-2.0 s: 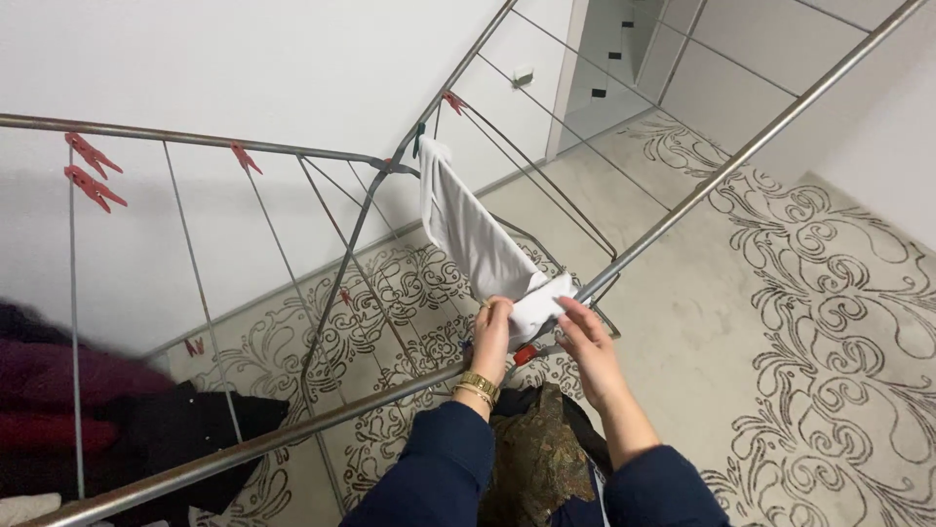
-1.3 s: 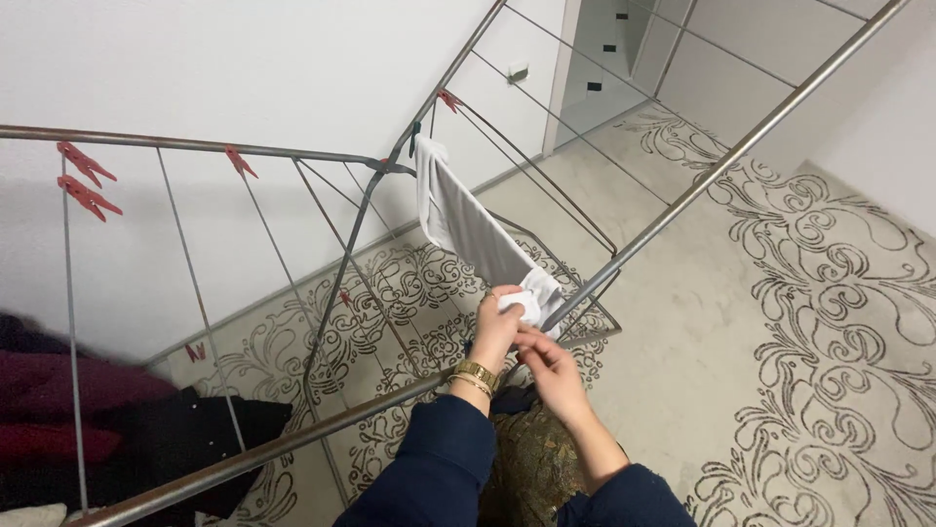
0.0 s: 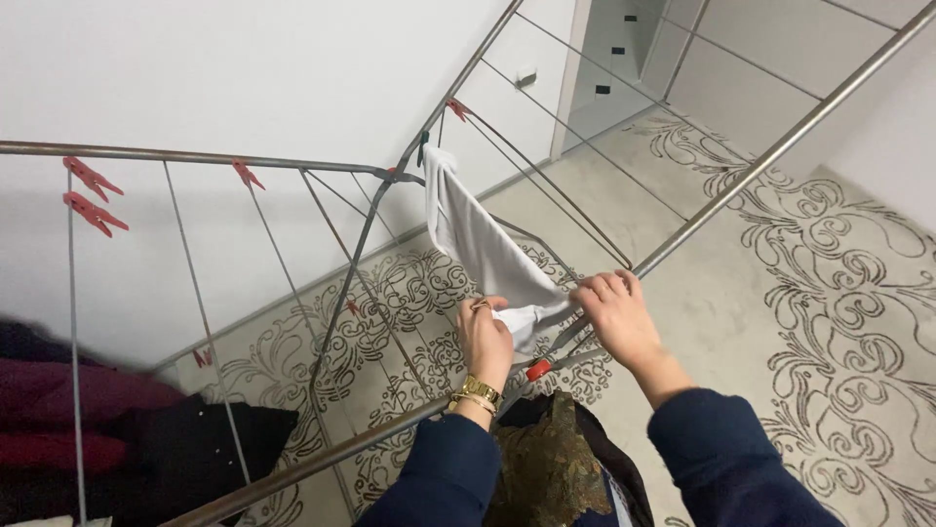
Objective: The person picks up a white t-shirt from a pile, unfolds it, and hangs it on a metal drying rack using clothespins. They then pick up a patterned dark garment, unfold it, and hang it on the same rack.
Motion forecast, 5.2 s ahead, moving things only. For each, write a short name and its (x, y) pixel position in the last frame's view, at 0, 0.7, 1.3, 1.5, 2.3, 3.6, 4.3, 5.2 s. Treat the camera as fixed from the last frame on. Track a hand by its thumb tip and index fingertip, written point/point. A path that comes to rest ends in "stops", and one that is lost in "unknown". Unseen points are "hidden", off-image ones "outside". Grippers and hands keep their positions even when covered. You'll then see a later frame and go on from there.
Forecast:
white t-shirt: (487, 256) (493, 248) (492, 253) (479, 234) (471, 222) (478, 230) (492, 246) (485, 238)
left hand: (493, 326)/(504, 311) (508, 293)/(515, 284) (442, 187)/(448, 183) (416, 171)/(420, 164) (435, 154)/(427, 167) (414, 163)/(419, 157) (440, 170)/(443, 174) (437, 144)/(422, 164)
right hand: (582, 303)/(578, 300) (588, 311)/(570, 302) (538, 245)/(529, 238) (513, 242)/(508, 233) (499, 244)/(498, 219) (512, 264)/(509, 224) (544, 286)/(551, 265) (551, 289)/(553, 278)

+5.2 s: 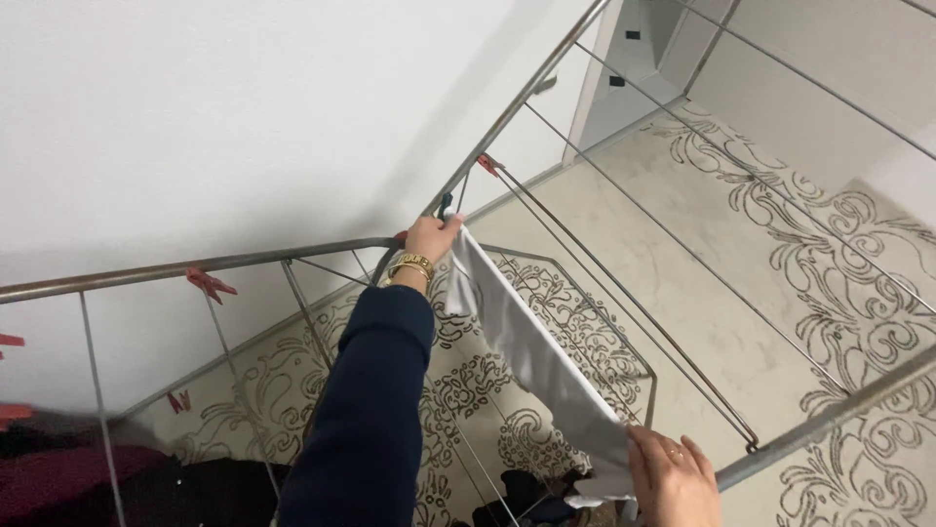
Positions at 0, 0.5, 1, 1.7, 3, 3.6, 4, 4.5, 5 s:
white t-shirt: (529, 347) (537, 354) (533, 353) (534, 352) (538, 357) (557, 400) stops
left hand: (464, 214)/(445, 243) (453, 213)/(449, 235) (461, 219)/(450, 238) (462, 228)/(461, 247) (459, 224)/(453, 252) (531, 263)/(528, 291) (598, 353)/(600, 376) outside outside
right hand: (631, 448)/(631, 429) (657, 458)/(658, 453) (642, 477)/(657, 466) (679, 489)/(640, 456) (657, 484)/(664, 473) outside outside outside outside

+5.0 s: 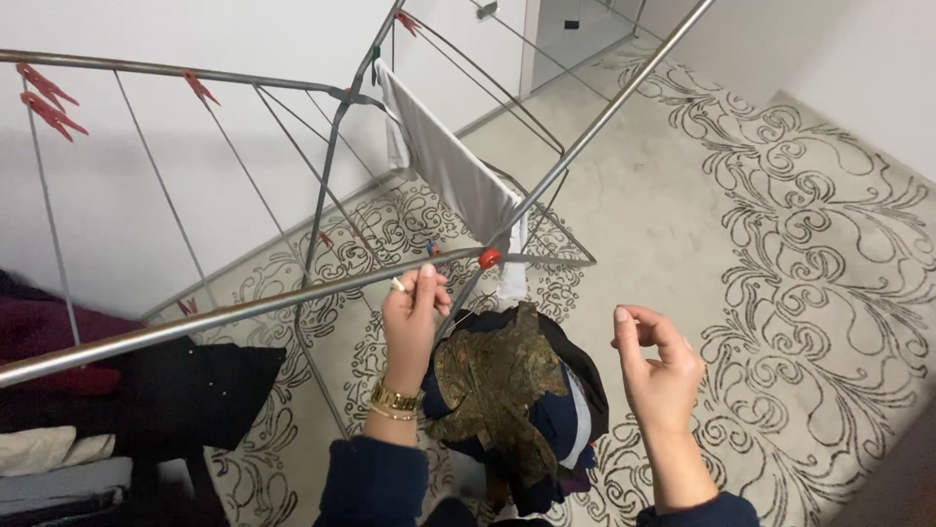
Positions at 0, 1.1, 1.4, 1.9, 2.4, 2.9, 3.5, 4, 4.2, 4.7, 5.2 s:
dark olive patterned top: (494, 384) (494, 384) (494, 384) (494, 384) (507, 372) (502, 376) (504, 389) (505, 387) (496, 398) (484, 412) (495, 374)
left hand: (428, 269)/(446, 286) (340, 408)/(360, 425) (330, 433)/(349, 453) (362, 488)/(376, 507) (405, 480)/(415, 491) (441, 443)/(450, 455) (495, 423)/(494, 412) (464, 400)/(473, 378) (462, 400)/(474, 375) (480, 397)/(502, 365) (441, 358)/(471, 302)
right hand: (622, 317)/(621, 313) (549, 433)/(549, 429) (529, 441)/(531, 438) (495, 418)/(498, 421) (500, 415)/(514, 405) (508, 422)/(512, 427) (487, 466)/(491, 459) (521, 464)/(518, 454) (533, 454)/(529, 445) (512, 424)/(528, 406) (533, 408)/(532, 400)

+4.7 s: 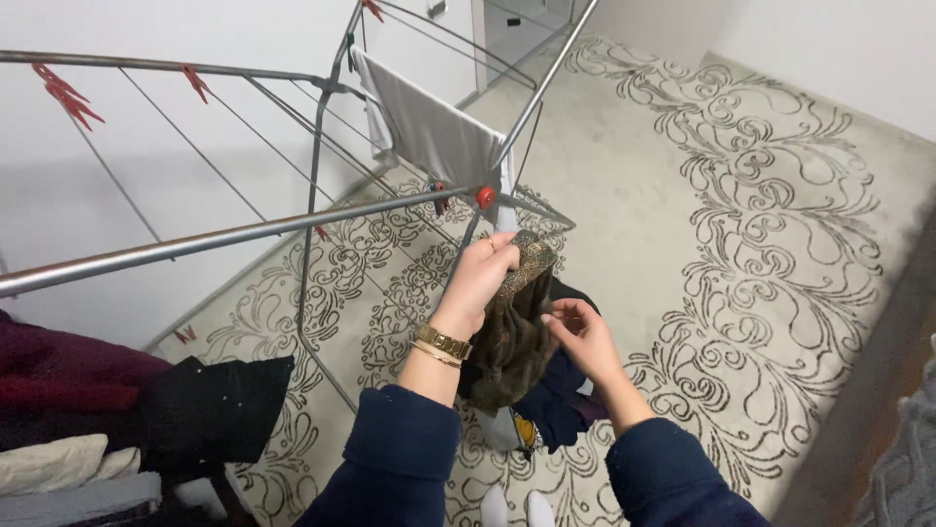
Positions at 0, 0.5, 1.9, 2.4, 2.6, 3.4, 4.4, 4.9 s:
dark olive patterned top: (512, 325) (512, 292) (564, 196) (646, 132) (690, 105) outside (745, 81) (708, 87)
left hand: (518, 262)/(530, 239) (495, 187)/(507, 151) (388, 18)/outside (500, 11)/outside (536, 60)/(529, 2) (636, 74)/(613, 97) outside outside
right hand: (541, 322)/(550, 308) (558, 293)/(555, 291) (686, 86)/(681, 100) outside outside outside outside outside

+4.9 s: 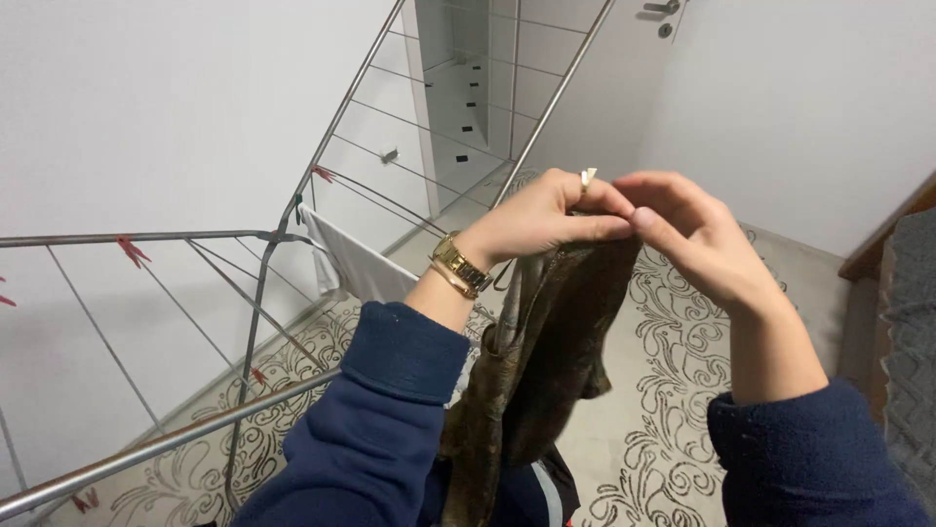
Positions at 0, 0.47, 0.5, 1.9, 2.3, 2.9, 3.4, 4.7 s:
dark olive patterned top: (556, 344) (541, 357) (541, 357) (653, 296) (625, 297) (594, 319) (601, 333) (661, 243)
left hand: (623, 231)/(636, 226) (591, 233)/(603, 217) (589, 231)/(601, 216) (513, 316)/(513, 313) (472, 262)/(476, 263) (443, 196)/(443, 194) (444, 200)/(436, 208) (524, 226)/(528, 232)
right hand: (636, 215)/(617, 190) (563, 233)/(559, 237) (559, 235)/(558, 245) (774, 96)/(771, 109) (773, 131)/(764, 132) (788, 222)/(795, 214) (809, 236)/(809, 240) (862, 299)/(854, 291)

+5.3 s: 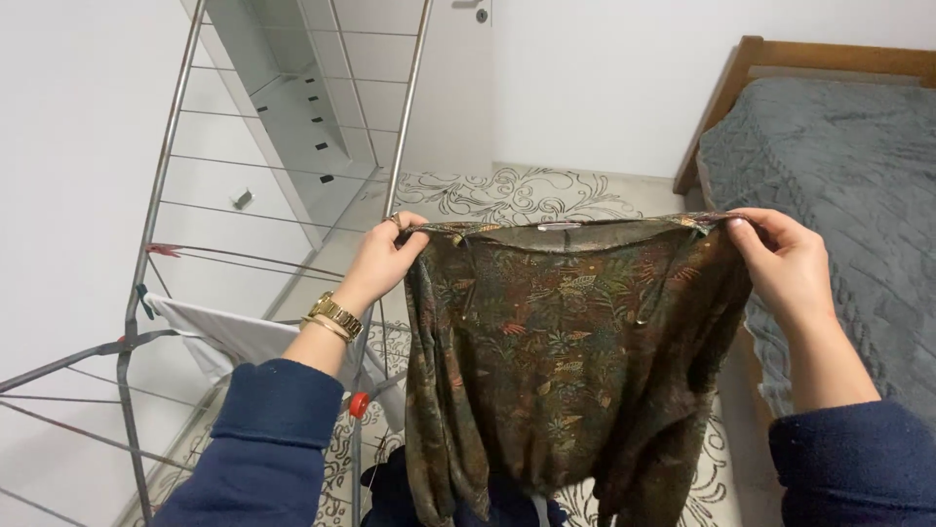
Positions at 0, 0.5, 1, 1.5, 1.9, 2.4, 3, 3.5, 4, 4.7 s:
dark olive patterned top: (570, 351) (558, 334) (585, 301) (547, 316) (494, 308) (467, 285) (470, 278) (452, 227) (446, 202) (328, 203)
left hand: (423, 234)/(427, 231) (419, 248)/(422, 244) (433, 199)/(443, 191) (452, 173)/(464, 171) (463, 146)/(472, 149) (479, 125)/(492, 125) (500, 148)/(505, 134) (472, 67)/(474, 60) outside outside/(199, 5)
right hand: (734, 224)/(726, 219) (743, 232)/(732, 227) (735, 164)/(726, 157) (659, 124)/(646, 125) (584, 123)/(569, 116) (524, 110)/(513, 109) (514, 110)/(517, 105) (562, 229)/(556, 232) (462, 331)/(522, 259) (348, 297)/(368, 287)

